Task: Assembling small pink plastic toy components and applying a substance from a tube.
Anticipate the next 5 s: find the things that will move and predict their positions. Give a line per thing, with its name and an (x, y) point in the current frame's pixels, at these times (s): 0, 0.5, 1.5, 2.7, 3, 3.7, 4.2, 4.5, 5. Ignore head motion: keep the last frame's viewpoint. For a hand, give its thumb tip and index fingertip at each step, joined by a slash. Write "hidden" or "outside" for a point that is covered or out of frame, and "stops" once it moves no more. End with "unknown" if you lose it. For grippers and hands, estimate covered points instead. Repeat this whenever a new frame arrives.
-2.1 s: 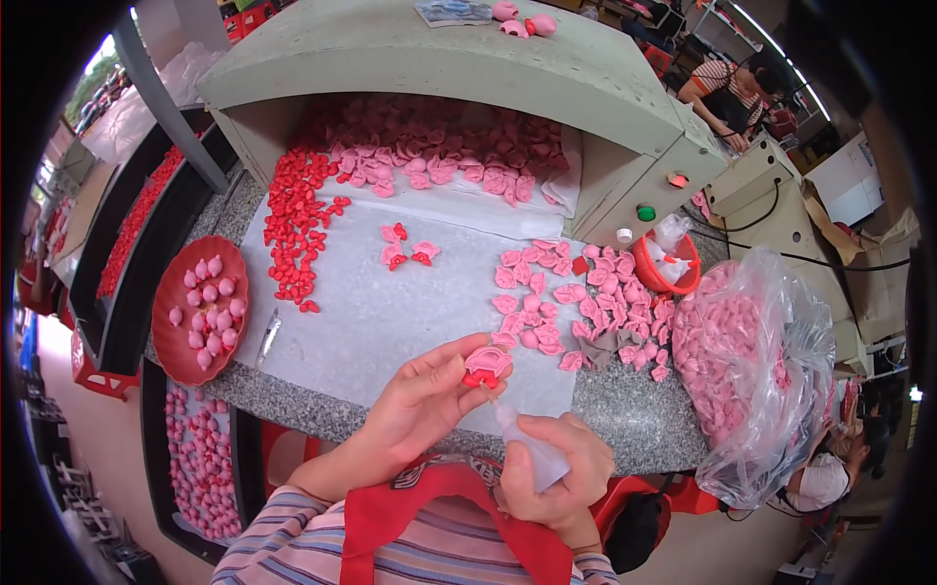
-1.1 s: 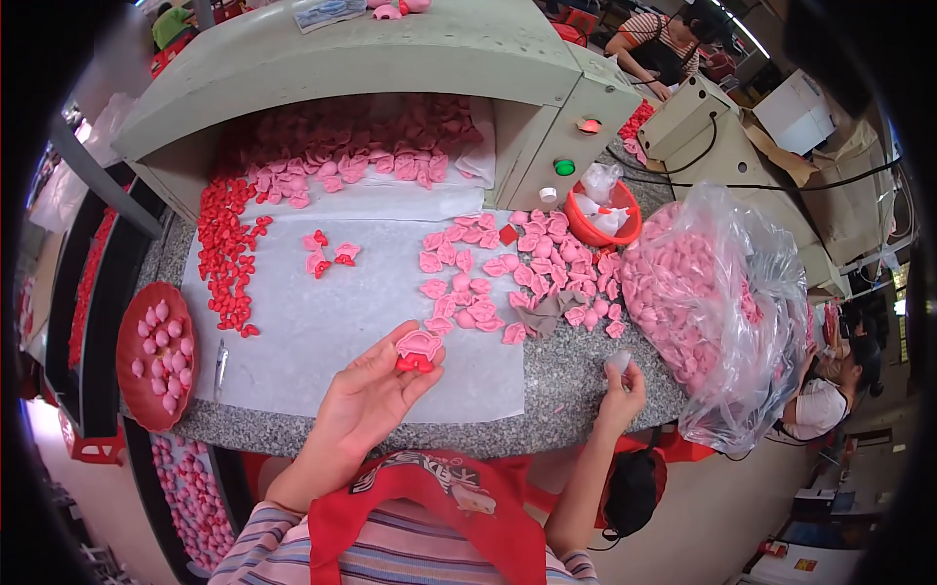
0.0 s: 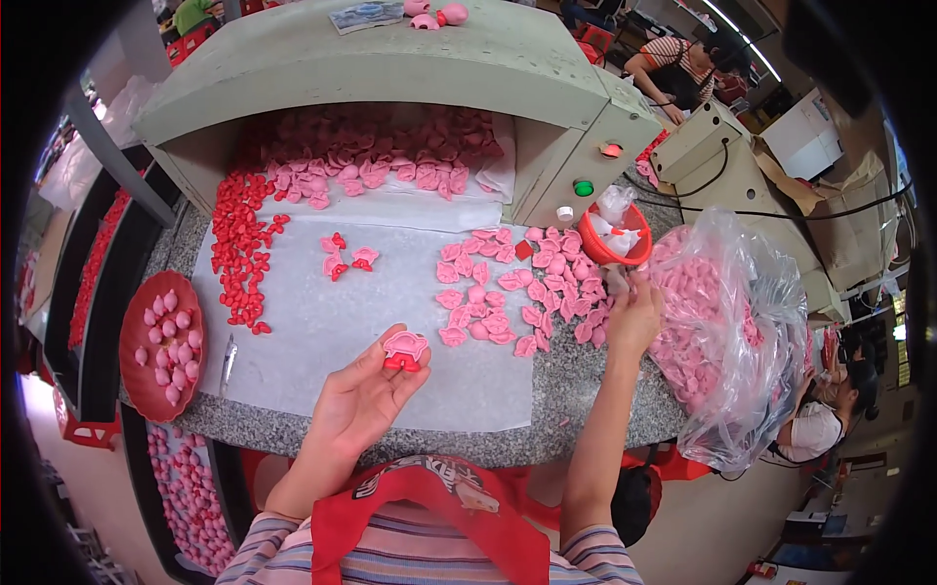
pink toy body with red feet: (404, 351) (408, 355) (359, 394) (362, 421) (366, 417) (362, 428) (364, 434) (378, 441) (394, 424)
pink toy shell half: (526, 347) (531, 349) (450, 388) (461, 391) (464, 391) (463, 404) (460, 413) (456, 422) (463, 410)
left hand: (373, 345)/(401, 326) (380, 346)/(408, 332) (330, 389)/(362, 365) (366, 445)/(361, 395) (371, 438)/(364, 395) (368, 446)/(359, 422) (370, 455)/(361, 428) (375, 455)/(376, 426) (381, 442)/(392, 410)
right hand: (624, 290)/(630, 282) (519, 354)/(521, 344) (373, 422)/(370, 400) (388, 432)/(373, 426) (386, 432)/(374, 430) (385, 436)/(372, 439) (386, 443)/(395, 433) (384, 448)/(397, 414) (387, 450)/(409, 404)

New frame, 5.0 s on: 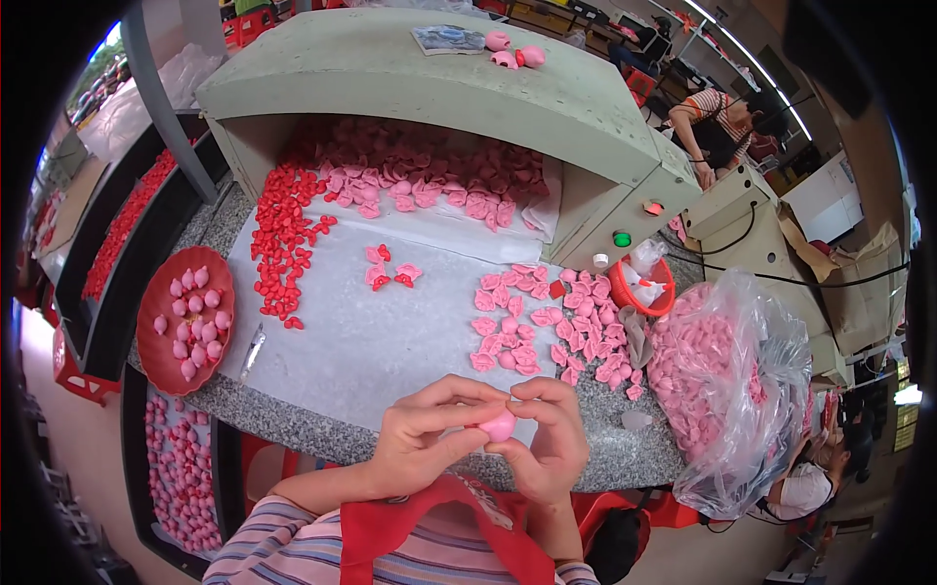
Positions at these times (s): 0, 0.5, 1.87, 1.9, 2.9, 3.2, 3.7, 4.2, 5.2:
pink toy body with red feet: (495, 423) (488, 417) (476, 381) (477, 381) (466, 382) (468, 378) (458, 364) (449, 366) (448, 374)
pink toy shell half: (499, 429) (492, 421) (468, 382) (469, 382) (459, 385) (461, 382) (455, 373) (448, 375) (441, 378)
left hand: (480, 437)/(500, 410) (466, 423)/(487, 403) (462, 386)/(480, 361) (461, 385)/(481, 362) (457, 387)/(472, 369) (461, 384)/(476, 367) (437, 360)/(467, 357) (425, 368)/(458, 360) (435, 383)/(451, 363)
right hand: (481, 445)/(510, 407) (474, 435)/(504, 400) (478, 406)/(505, 381) (477, 405)/(505, 380) (467, 401)/(488, 381) (471, 397)/(491, 374) (458, 387)/(482, 378) (458, 386)/(475, 382) (449, 394)/(470, 386)

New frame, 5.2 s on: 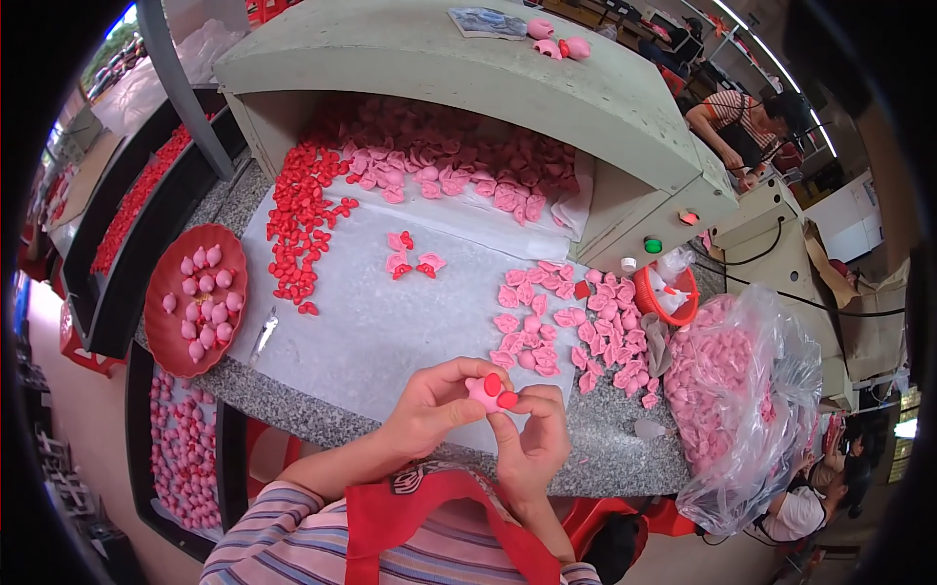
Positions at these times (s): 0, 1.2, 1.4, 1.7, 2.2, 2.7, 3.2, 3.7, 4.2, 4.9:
translucent glue bottle: (649, 429) (649, 429) (649, 429) (649, 429) (649, 429) (649, 429) (650, 423) (625, 397) (631, 427) (531, 479)
pink toy body with red feet: (490, 392) (459, 441) (454, 446) (435, 432) hidden hidden hidden hidden hidden hidden
pink toy shell half: (483, 396) (455, 444) (448, 449) (429, 435) hidden hidden hidden hidden hidden hidden
pink toy body with red feet: (429, 265) (429, 265) (429, 265) (429, 265) (427, 267) (489, 379) (515, 390) (484, 378) (505, 391) (490, 396)
left hand: (479, 405)/(495, 380) (450, 463)/(460, 432) (442, 461)/(453, 440) (421, 440)/(425, 430) (187, 322)/(170, 307) (478, 365)/(506, 361) (560, 385)/(578, 378) (510, 377)/(530, 365) (509, 387)/(532, 376) (476, 398)/(504, 382)
right hand: (488, 411)/(512, 406) (461, 454)/(474, 423) (448, 458)/(461, 429) (426, 441)/(435, 414) (401, 293)/(415, 255) (497, 412)/(514, 376) (660, 428)/(672, 430) (628, 403)/(652, 395) (645, 439)/(640, 420) (525, 484)/(548, 465)

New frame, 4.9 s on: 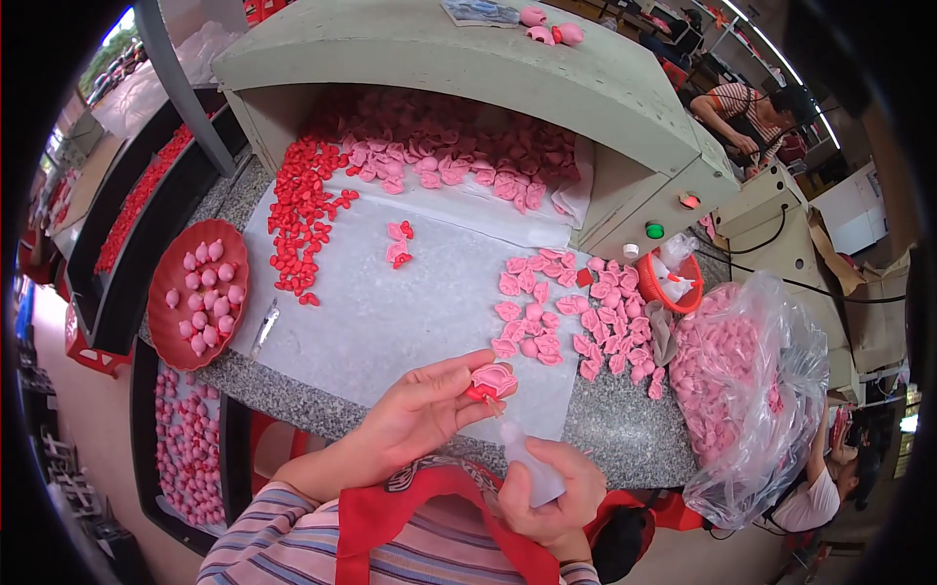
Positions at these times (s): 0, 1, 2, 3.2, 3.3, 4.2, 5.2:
translucent glue bottle: (531, 467) (545, 466) (575, 458) (600, 457) (599, 457) (584, 451) (567, 450)
pink toy body with red feet: (490, 383) (513, 390) (536, 390) (539, 385) (536, 384) (529, 375) (516, 367)
left hand: (461, 368)/(492, 355) (478, 373)/(509, 360) (494, 377)/(520, 360) (493, 373)/(518, 353) (491, 370)/(517, 353) (484, 371)/(507, 345) (474, 361)/(499, 342)
right hand: (512, 460)/(535, 438) (527, 458)/(550, 439) (556, 455)/(579, 432) (582, 453)/(605, 431) (581, 452)/(606, 430) (567, 445)/(590, 424) (550, 445)/(573, 424)

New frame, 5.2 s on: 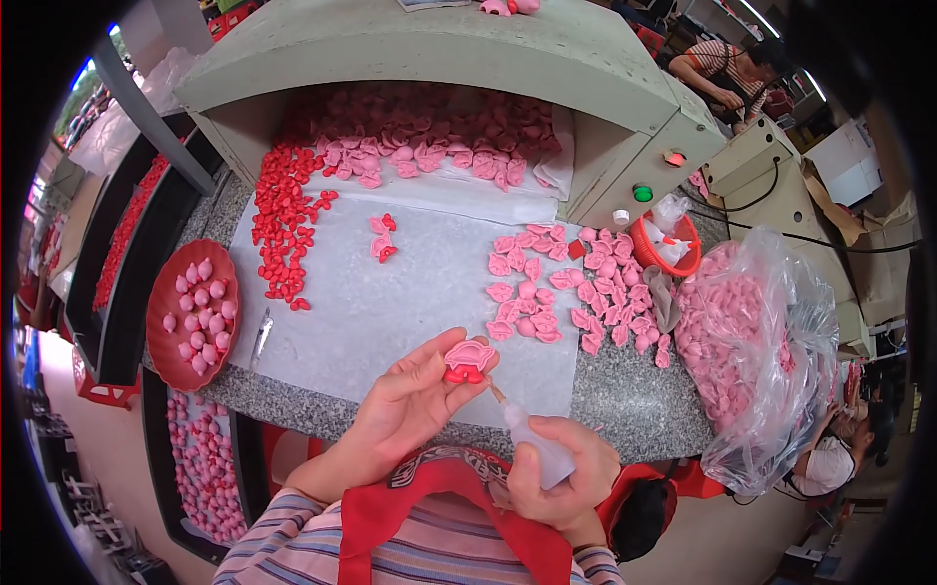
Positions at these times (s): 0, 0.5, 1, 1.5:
translucent glue bottle: (539, 448) (523, 456) stops
right hand: (522, 442)/(543, 419) (507, 448)/(526, 426) stops

